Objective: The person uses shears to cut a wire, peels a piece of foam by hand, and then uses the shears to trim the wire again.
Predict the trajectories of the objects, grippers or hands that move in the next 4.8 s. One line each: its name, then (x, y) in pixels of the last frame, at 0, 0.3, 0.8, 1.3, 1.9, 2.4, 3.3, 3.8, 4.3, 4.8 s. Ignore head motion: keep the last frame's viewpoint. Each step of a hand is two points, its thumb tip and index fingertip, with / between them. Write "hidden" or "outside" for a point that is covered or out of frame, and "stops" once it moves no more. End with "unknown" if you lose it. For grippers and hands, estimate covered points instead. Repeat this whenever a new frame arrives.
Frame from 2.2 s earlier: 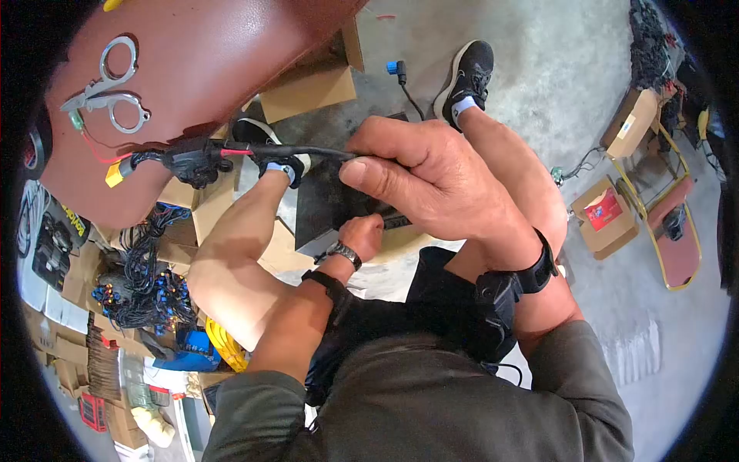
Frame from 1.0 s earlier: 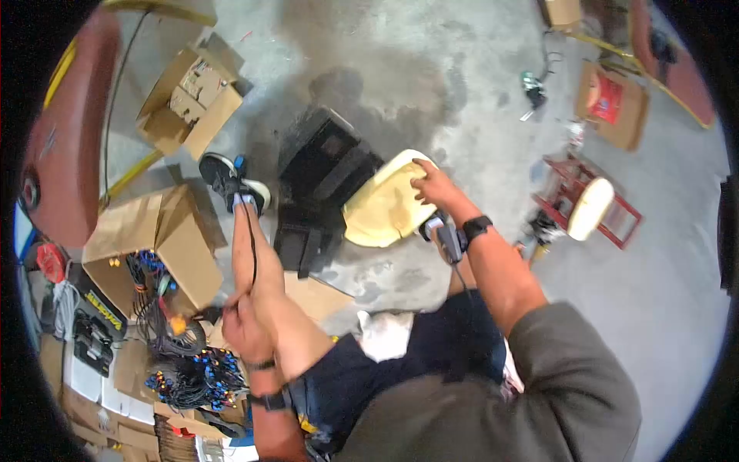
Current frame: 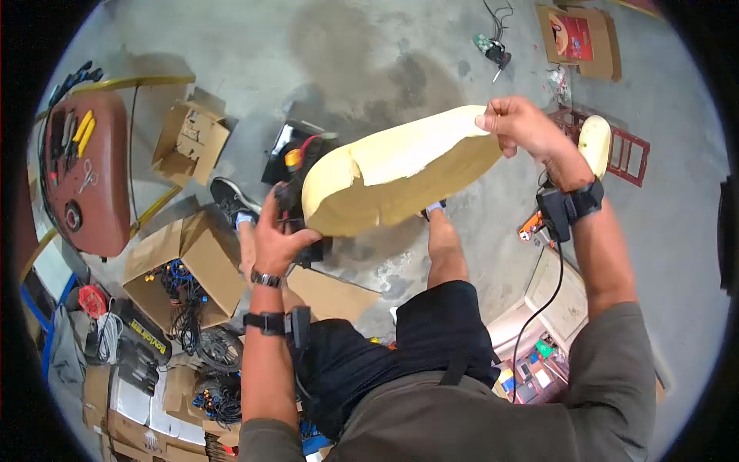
black cable with yellow connector: (296, 185) (232, 222) (190, 229) (187, 231) (159, 255) (209, 215) (257, 147) (247, 156) (261, 167) (169, 195)
yellow foam seat cushion: (398, 173) (366, 231) (341, 243) (334, 238) (335, 112) (294, 174) (308, 192) (297, 195) (289, 190) (246, 194)
left hand: (318, 229)/(287, 187) (282, 248)/(277, 230) (237, 255)/(240, 227) (234, 249)/(237, 229) (189, 240)/(193, 236) (234, 219)/(232, 216) (268, 202)/(251, 184) (255, 204)/(240, 191) (276, 205)/(257, 188) (172, 218)/(179, 216)
right hand: (476, 116)/(489, 127) (417, 128)/(430, 129) (387, 147)/(385, 147) (378, 141)/(382, 143) (430, 102)/(441, 88) (309, 250)/(293, 219) (343, 208)/(360, 199) (341, 208)/(349, 196) (289, 187)/(291, 175) (270, 230)/(281, 222)

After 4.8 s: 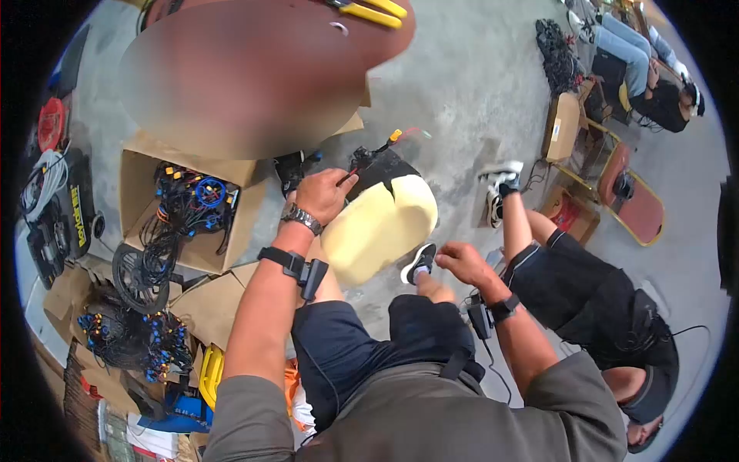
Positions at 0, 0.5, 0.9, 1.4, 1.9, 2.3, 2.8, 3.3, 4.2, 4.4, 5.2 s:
black cable with yellow connector: (363, 158) (343, 135) (367, 108) (360, 83) (354, 160) (365, 170) (282, 100) (266, 48) (264, 42) (277, 32) (231, 88)
small silver scissors: (319, 37) (319, 37) (319, 37) (319, 37) (319, 37) (319, 37) (315, 38) (315, 23) (305, 41) (321, 43) (289, 91)
left hand: (353, 180)/(345, 178) (335, 153)/(329, 152) (354, 135)/(346, 137) (367, 119)/(362, 128) (357, 176)/(354, 175) (362, 170)/(358, 152) (282, 97)/(284, 88) (265, 54)/(257, 25) (254, 46)/(247, 19) (263, 30)/(260, 7) (220, 89)/(213, 69)
right hand: (438, 259)/(438, 256) (390, 207)/(393, 205) (373, 138)/(372, 135) (400, 142)/(399, 141) (393, 138)/(377, 105) (380, 151)/(376, 146) (338, 52)/(342, 34) (339, 39)/(331, 28) (329, 63)/(310, 47) (342, 72)/(326, 51) (322, 114)/(302, 98)

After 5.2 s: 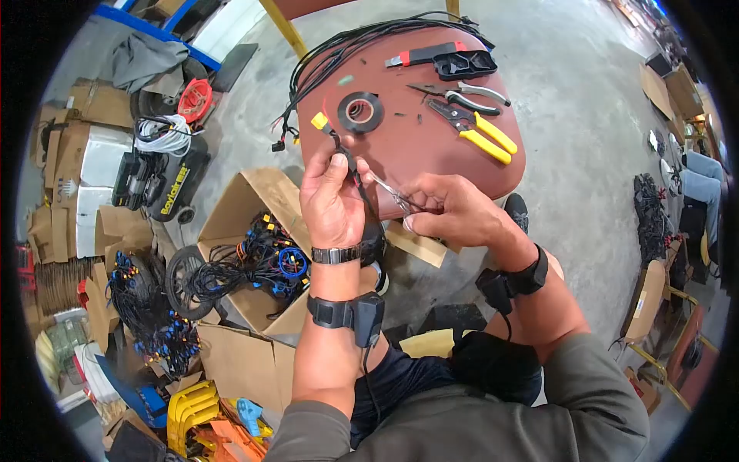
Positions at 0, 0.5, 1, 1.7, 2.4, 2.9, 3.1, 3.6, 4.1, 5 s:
black cable with yellow connector: (345, 162) (359, 165) (404, 114) (415, 125) (418, 127) (433, 127) (438, 130) (442, 133) (450, 140) (445, 146)
small silver scissors: (396, 195) (394, 201) (431, 155) (438, 155) (449, 158) (453, 154) (451, 151) (448, 149) (452, 138) (452, 138)
left hand: (335, 157)/(336, 137) (347, 159)/(341, 135) (415, 163)/(420, 153) (388, 158)/(395, 149) (395, 161)/(399, 153) (410, 163)/(418, 158) (418, 161)/(428, 159) (428, 167)/(435, 165) (439, 176)/(442, 175) (433, 165)/(439, 166)
right hand: (416, 225)/(404, 203) (389, 220)/(387, 207) (417, 183)/(414, 164) (454, 179)/(452, 158) (463, 185)/(460, 164) (456, 176)/(448, 154) (457, 174)/(451, 153) (454, 170)/(451, 152) (461, 145)/(453, 139) (456, 166)/(451, 134)

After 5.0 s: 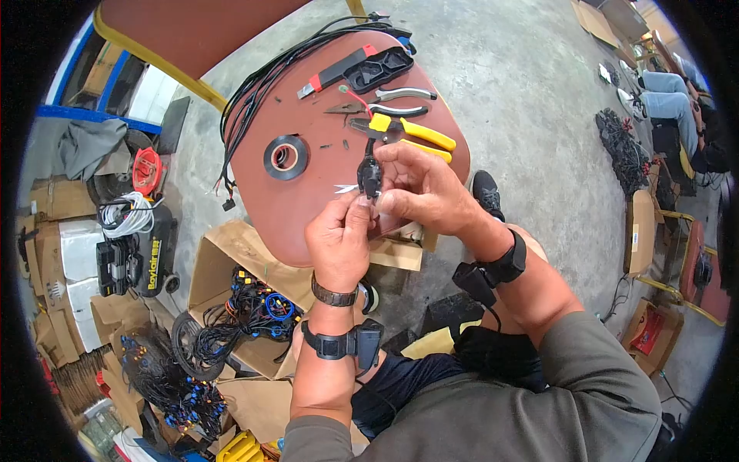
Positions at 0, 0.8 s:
right hand: (384, 197)/(371, 162) (376, 206)/(399, 200)

